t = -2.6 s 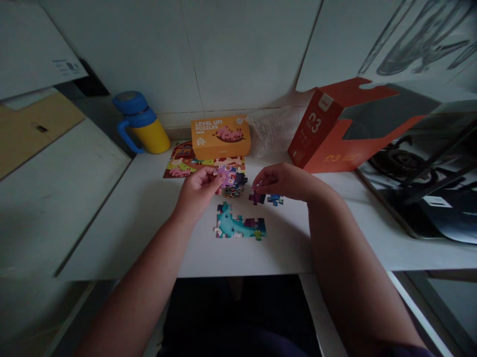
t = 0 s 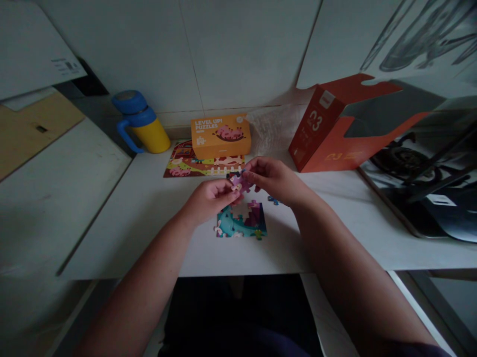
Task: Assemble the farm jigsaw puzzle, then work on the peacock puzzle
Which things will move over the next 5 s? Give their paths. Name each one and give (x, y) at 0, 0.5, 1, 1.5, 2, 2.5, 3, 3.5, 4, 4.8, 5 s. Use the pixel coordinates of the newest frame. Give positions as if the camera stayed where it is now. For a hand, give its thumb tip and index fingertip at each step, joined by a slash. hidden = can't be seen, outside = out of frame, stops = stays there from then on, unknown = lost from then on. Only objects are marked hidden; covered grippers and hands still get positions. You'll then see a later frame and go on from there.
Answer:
purple and navy edge puzzle piece: (256, 213) (256, 213) (256, 213) (256, 213) (257, 227) stops
pink puzzle piece: (239, 182) (241, 210) (243, 210) (253, 198) (247, 208) (246, 209) (242, 207) stops
partly assembled teal peacock puzzle: (238, 225) (238, 225) (238, 225) (239, 226) (239, 238) stops
left hand: (242, 194)/(238, 195) (234, 213)/(233, 211) (231, 209)/(233, 211) (232, 210)/(230, 205) (235, 222)/(231, 215) (235, 222)/(229, 216) (233, 223)/(227, 215) (232, 222)/(228, 214) (234, 221)/(229, 215) (240, 219)/(239, 204) (240, 219)/(239, 204)
right hand: (242, 174)/(246, 176) (248, 204)/(242, 203) (250, 202)/(242, 202) (257, 191)/(250, 191) (249, 201)/(244, 202) (249, 205)/(242, 204) (246, 203)/(240, 202) (247, 204)/(239, 203) (253, 192)/(248, 192) (271, 185)/(277, 179) (269, 183)/(273, 177)

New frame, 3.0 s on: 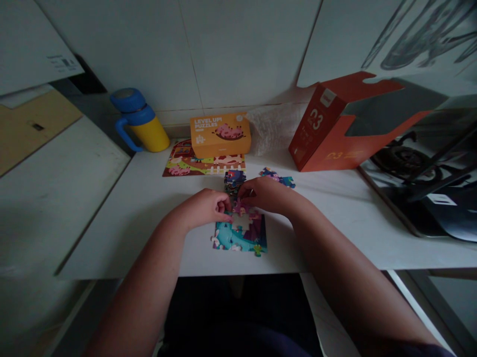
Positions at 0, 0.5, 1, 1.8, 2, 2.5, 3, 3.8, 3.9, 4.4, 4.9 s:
magenta and navy edge puzzle piece: hidden hidden hidden (270, 180) (267, 180) (259, 185) (259, 189) (259, 193) (260, 198) (255, 207) (255, 210)
left hand: (232, 223)/(227, 214) (231, 221)/(227, 213) (233, 220)/(228, 214) (239, 218)/(238, 203) (239, 218)/(239, 203) (240, 217)/(237, 203) (241, 212)/(237, 202) (239, 212)/(236, 202) stops
right hand: (246, 202)/(240, 201) (246, 203)/(239, 202) (253, 191)/(248, 192) (271, 184)/(276, 179) (268, 182)/(273, 176) (254, 187)/(266, 181) (254, 193)/(260, 187) (259, 194)/(255, 192) (260, 198)/(256, 197) (257, 205)/(254, 203) (257, 205)/(255, 199)

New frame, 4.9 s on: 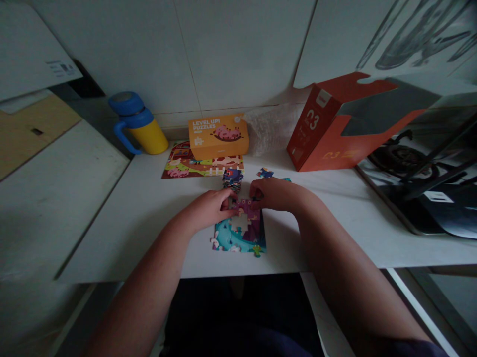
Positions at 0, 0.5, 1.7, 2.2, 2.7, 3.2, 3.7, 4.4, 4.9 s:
navy puzzle piece with red spot: (233, 175) (233, 175) (233, 175) (233, 175) (233, 176) (238, 169) (258, 173) hidden hidden
dark teal corner puzzle piece: hidden hidden hidden hidden hidden hidden (231, 177) (234, 176) (256, 191)
left hand: (236, 213)/(236, 203) (223, 209)/(224, 208) (226, 184)/(227, 171) (229, 188)/(232, 171) (227, 187)/(229, 174) (227, 186)/(227, 172) (229, 187)/(226, 174) stops
right hand: (256, 206)/(254, 200) (256, 206)/(252, 201) (279, 167)/(277, 169) (246, 174)/(249, 167) (236, 185)/(239, 175) (238, 177)/(245, 167) (245, 176)/(249, 166) (235, 184)/(237, 172) (258, 188)/(259, 187)

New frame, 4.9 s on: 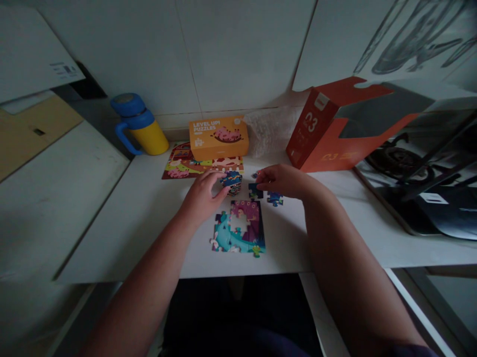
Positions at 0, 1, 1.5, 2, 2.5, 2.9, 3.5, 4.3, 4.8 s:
blue patterned edge puzzle piece: (232, 178) (232, 179) (232, 178) (242, 190) (240, 186) (249, 177) (246, 191) (246, 191) (239, 192)
left hand: (227, 187)/(228, 177) (227, 187)/(228, 177) (227, 187)/(227, 175) (235, 199)/(236, 191) (235, 198)/(234, 191) (239, 200)/(237, 197) (233, 199)/(230, 170) (235, 197)/(232, 168) (228, 195)/(223, 170)
right hand: (258, 189)/(259, 188) (256, 194)/(257, 193) (255, 190)/(256, 189) (254, 173)/(254, 177) (242, 192)/(249, 191) (246, 179)/(243, 179) (249, 194)/(244, 188) (250, 192)/(247, 188) (242, 195)/(237, 189)

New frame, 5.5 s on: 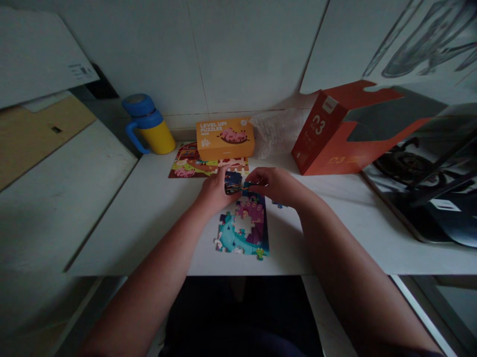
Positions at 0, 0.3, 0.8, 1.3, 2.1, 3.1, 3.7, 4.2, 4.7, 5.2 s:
stack of puzzle pieces: (233, 183) (227, 182) (225, 182) (225, 181) (224, 182) stops
blue patterned edge puzzle piece: (250, 187) (244, 193) stops
plain dark blue puzzle piece: (233, 178) (228, 177) (225, 177) (225, 176) (223, 177) (228, 177) (256, 182) stops
navy multicolored puzzle piece: hidden hidden hidden hidden hidden hidden (222, 175) (222, 176) (223, 175) (248, 181)
left hand: (238, 193)/(232, 167) (233, 192)/(227, 167) (229, 191)/(225, 169) (229, 191)/(224, 169) (233, 194)/(224, 169) (237, 190)/(221, 171) (230, 185)/(220, 169) (229, 185)/(220, 172) (232, 184)/(223, 167) (229, 185)/(221, 166)
right hand: (253, 190)/(247, 184) (247, 195)/(242, 191) (248, 193)/(243, 188) (247, 199)/(240, 191) (257, 185)/(252, 184) (242, 179)/(245, 189) (262, 178)/(258, 179) (264, 178)/(264, 179) (255, 175)/(255, 178) (251, 179)/(255, 186)

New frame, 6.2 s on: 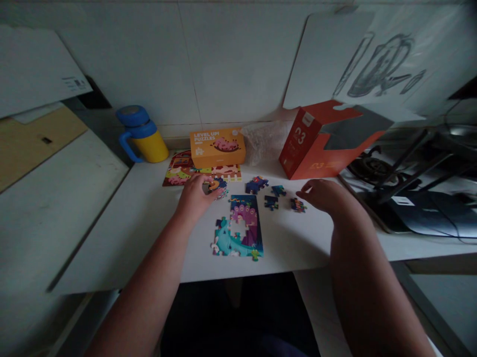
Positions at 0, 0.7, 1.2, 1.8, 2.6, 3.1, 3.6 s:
orange and navy puzzle piece: (215, 184) (215, 183) (216, 183) (216, 183) (266, 179) (264, 190) (263, 193)
left hand: (221, 189)/(212, 183) (220, 189)/(212, 183) (220, 189)/(211, 183) (220, 190)/(212, 181) (237, 205)/(237, 205) (234, 208)/(234, 205) (217, 184)/(211, 177)
right hand: (297, 194)/(303, 195) (264, 185)/(254, 180) (265, 181)/(265, 175) (270, 181)/(274, 172) (272, 176)/(268, 176) (265, 183)/(262, 183) (263, 184)/(261, 185)

